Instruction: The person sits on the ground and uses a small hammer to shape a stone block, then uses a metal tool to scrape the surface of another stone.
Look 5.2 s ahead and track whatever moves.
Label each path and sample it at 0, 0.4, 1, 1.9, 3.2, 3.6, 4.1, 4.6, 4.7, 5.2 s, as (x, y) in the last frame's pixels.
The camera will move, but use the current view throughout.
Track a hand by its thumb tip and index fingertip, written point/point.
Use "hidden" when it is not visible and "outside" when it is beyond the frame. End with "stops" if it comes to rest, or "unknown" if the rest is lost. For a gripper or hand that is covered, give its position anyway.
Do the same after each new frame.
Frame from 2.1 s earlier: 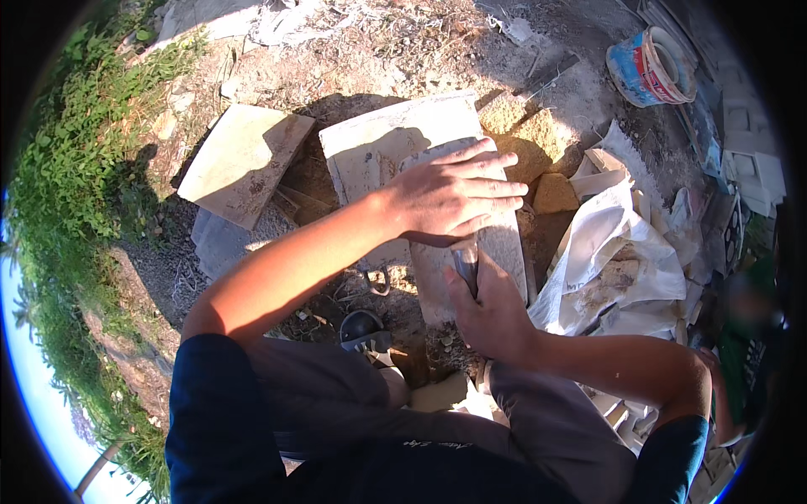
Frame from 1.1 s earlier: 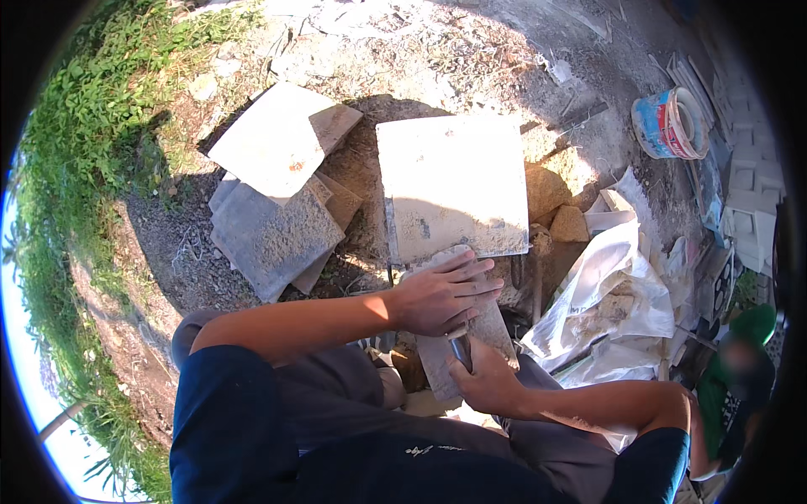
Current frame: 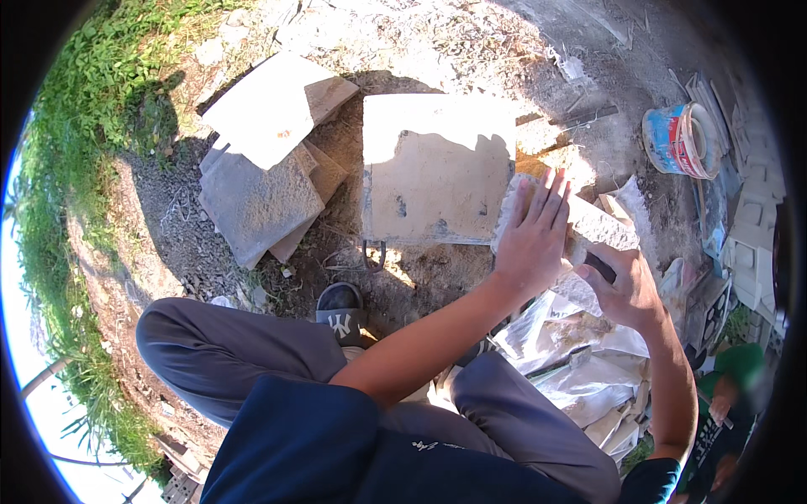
rectangular hand float trowel: (577, 233) (512, 229) (460, 175) (565, 161) (559, 170) stops
mallet with wooden handle: (533, 247) (533, 247) (533, 247) (533, 247) (533, 247) (529, 244) (504, 128) (384, 94) (385, 80) (375, 109)
left hand: (567, 229)/(564, 186) (508, 222)/(494, 181) (461, 164)/(453, 127) (427, 167)/(430, 134) (390, 167)/(387, 164) (382, 160)/(385, 155) (379, 162)/(389, 165) stops
right hand: (579, 272)/(586, 261) (512, 258)/(524, 251) (474, 187)/(480, 167) (576, 158)/(582, 174) (559, 225)/(561, 222) (520, 277)/(533, 270) (532, 202)/(540, 160) (440, 146)/(431, 112) (439, 146)/(429, 112) (439, 157)/(427, 120)

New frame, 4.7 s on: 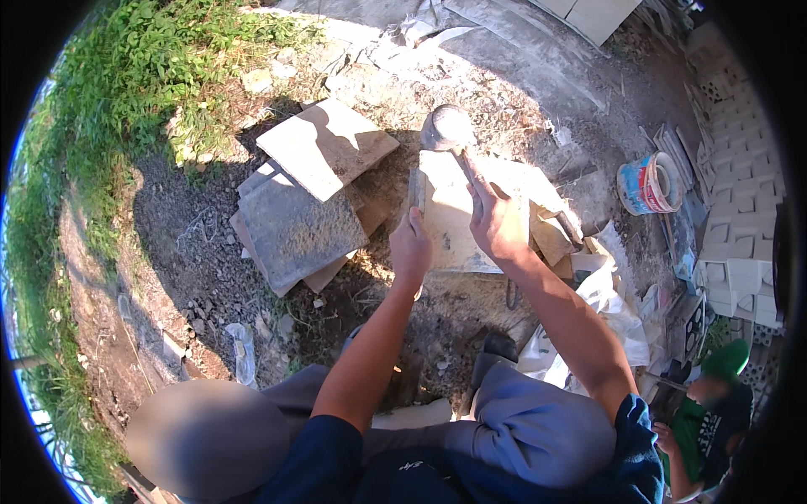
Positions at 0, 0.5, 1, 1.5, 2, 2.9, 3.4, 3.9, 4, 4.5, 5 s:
mallet with wooden handle: (455, 140) (443, 161) (450, 162) (446, 185) (443, 197) (446, 236) (447, 253) (472, 264) (460, 258) (490, 262) (493, 255)
left hand: (416, 208)/(420, 215) (417, 209)/(421, 217) (417, 209)/(421, 213) (414, 209)/(420, 216) (404, 211)/(420, 213) (386, 219)/(424, 211) stops
right hand: (475, 196)/(468, 169) (473, 204)/(465, 175) (475, 214)/(469, 182) (482, 238)/(471, 207) (484, 249)/(471, 212) (486, 283)/(471, 246) (487, 297)/(473, 264) (495, 305)/(484, 270) (496, 306)/(485, 270) (509, 305)/(499, 269) (521, 306)/(512, 270)

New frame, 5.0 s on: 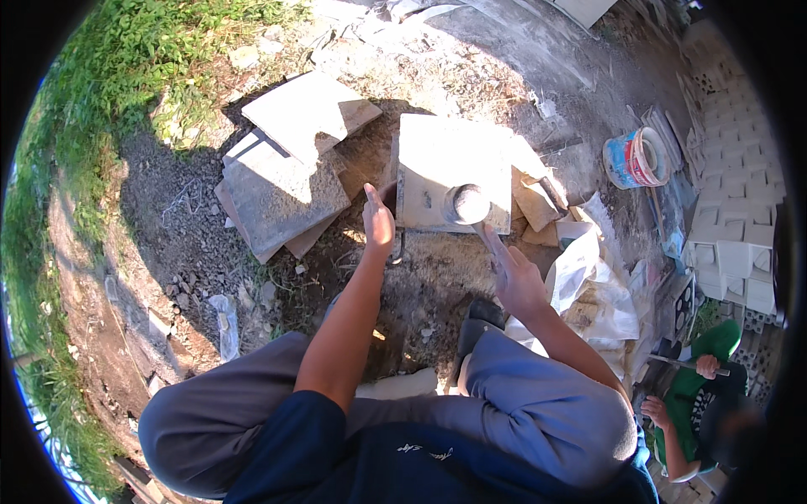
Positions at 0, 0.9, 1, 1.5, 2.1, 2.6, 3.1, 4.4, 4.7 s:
mallet with wooden handle: (472, 212) (524, 226) (506, 224) (526, 233) (524, 193) (517, 147) (505, 129) (484, 78) (473, 137)
left hand: (369, 183)/(400, 185) (380, 179)/(398, 191) (384, 163)/(400, 179) (377, 160)/(391, 177) (380, 163)/(380, 180) (375, 164)/(371, 182) (383, 179)/(371, 171) (388, 166)/(389, 183) (394, 182)/(381, 185)
right hand: (504, 269)/(493, 230) (527, 274)/(528, 238) (525, 276)/(526, 240) (535, 278)/(538, 243) (541, 244)/(540, 209) (539, 199)/(539, 162) (531, 190)/(525, 155) (523, 136)/(523, 128) (486, 188)/(484, 203)

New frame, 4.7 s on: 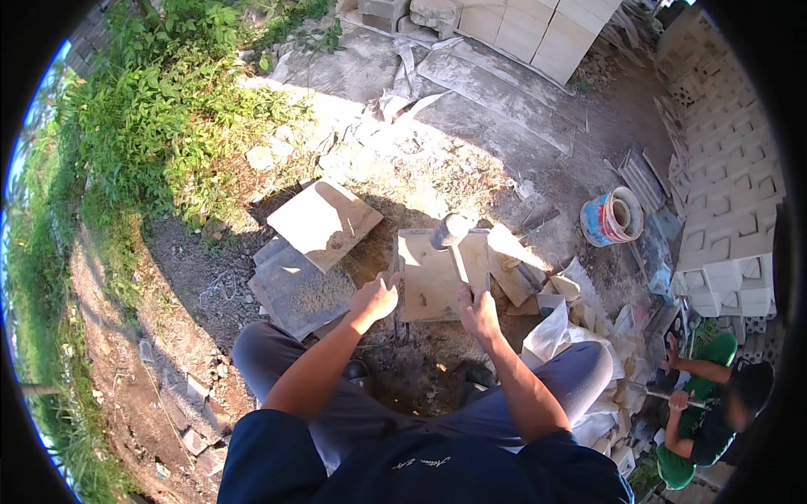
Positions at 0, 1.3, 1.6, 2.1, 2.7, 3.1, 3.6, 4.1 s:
mallet with wooden handle: (453, 239) (432, 249) (433, 248) (451, 246) (472, 242) (492, 258) (487, 260) (449, 259)
left hand: (393, 278)/(383, 278) (400, 284)/(398, 267) (400, 284)/(396, 267) (399, 286)/(397, 267) (399, 282)/(395, 263) (402, 280)/(395, 264) (426, 281)/(394, 258) (439, 315)/(403, 256)
right hand: (465, 283)/(465, 292) (437, 290)/(439, 300) (440, 292)/(443, 305) (453, 295)/(451, 310) (471, 290)/(468, 307) (486, 305)/(481, 315) (479, 309)/(477, 319) (460, 305)/(457, 313)

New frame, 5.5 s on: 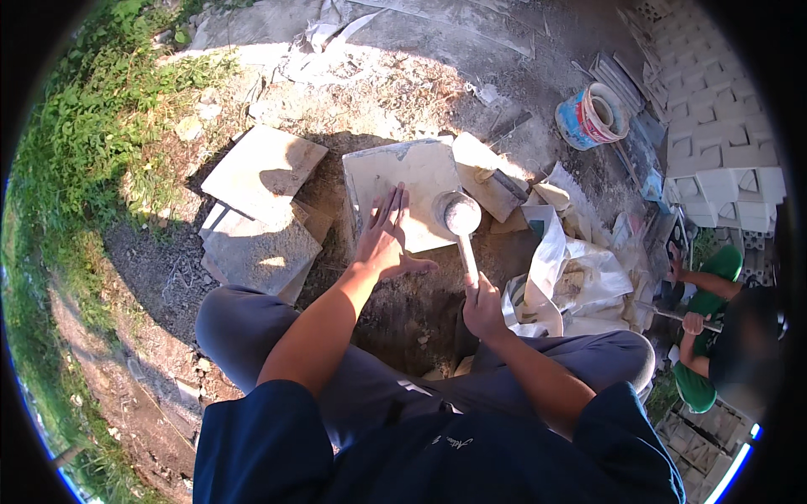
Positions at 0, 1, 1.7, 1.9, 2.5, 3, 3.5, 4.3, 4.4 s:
mallet with wooden handle: (460, 223) (390, 226) (393, 192) (380, 186) (368, 162) (454, 183) (424, 210) (418, 222) (411, 235)
left hand: (434, 268)/(402, 190) (394, 280)/(339, 219) (398, 263)/(345, 202) (394, 258)/(338, 202) (394, 257)/(335, 200) (390, 229)/(338, 192) (368, 221)/(340, 203) (340, 212)/(349, 210) (346, 207)/(354, 205)
right hand: (465, 278)/(470, 287) (421, 276)/(431, 283) (410, 244)/(418, 250) (401, 237)/(408, 243) (398, 218)/(404, 226) (467, 244)/(468, 263) (456, 268)/(457, 273) (430, 284)/(435, 293) (425, 290)/(428, 301)

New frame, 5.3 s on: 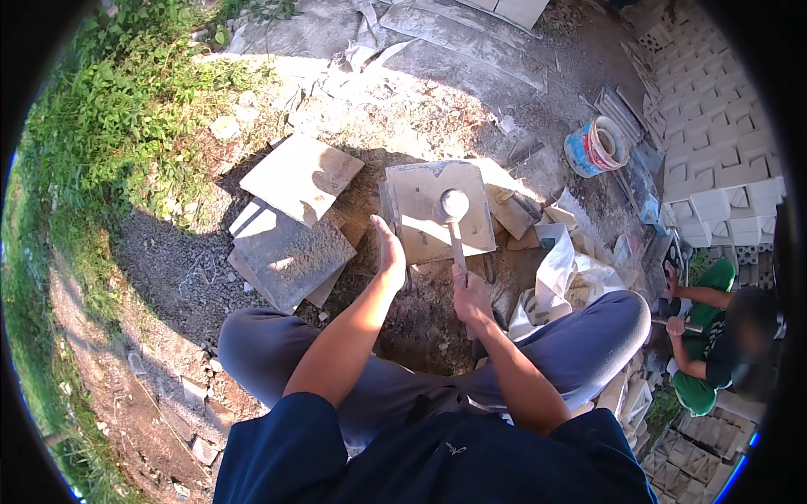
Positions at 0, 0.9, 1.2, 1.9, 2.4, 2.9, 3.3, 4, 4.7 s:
mallet with wooden handle: (453, 214) (439, 147) (422, 162) (444, 159) (483, 170) (464, 191) (463, 180) (482, 213) (511, 216)
left hand: (371, 214)/(381, 221) (368, 215)/(393, 217) (355, 224)/(393, 225) (355, 221)/(394, 224) (351, 224)/(377, 226) (365, 223)/(380, 227) (357, 222)/(355, 219) (380, 220)/(390, 220) (356, 224)/(357, 223)
right hand: (461, 263)/(462, 277) (447, 238)/(444, 220) (431, 248)/(431, 231) (446, 242)/(450, 239) (476, 238)/(476, 263) (474, 255)/(475, 276) (480, 252)/(474, 274) (496, 276)/(492, 297) (501, 278)/(495, 298)

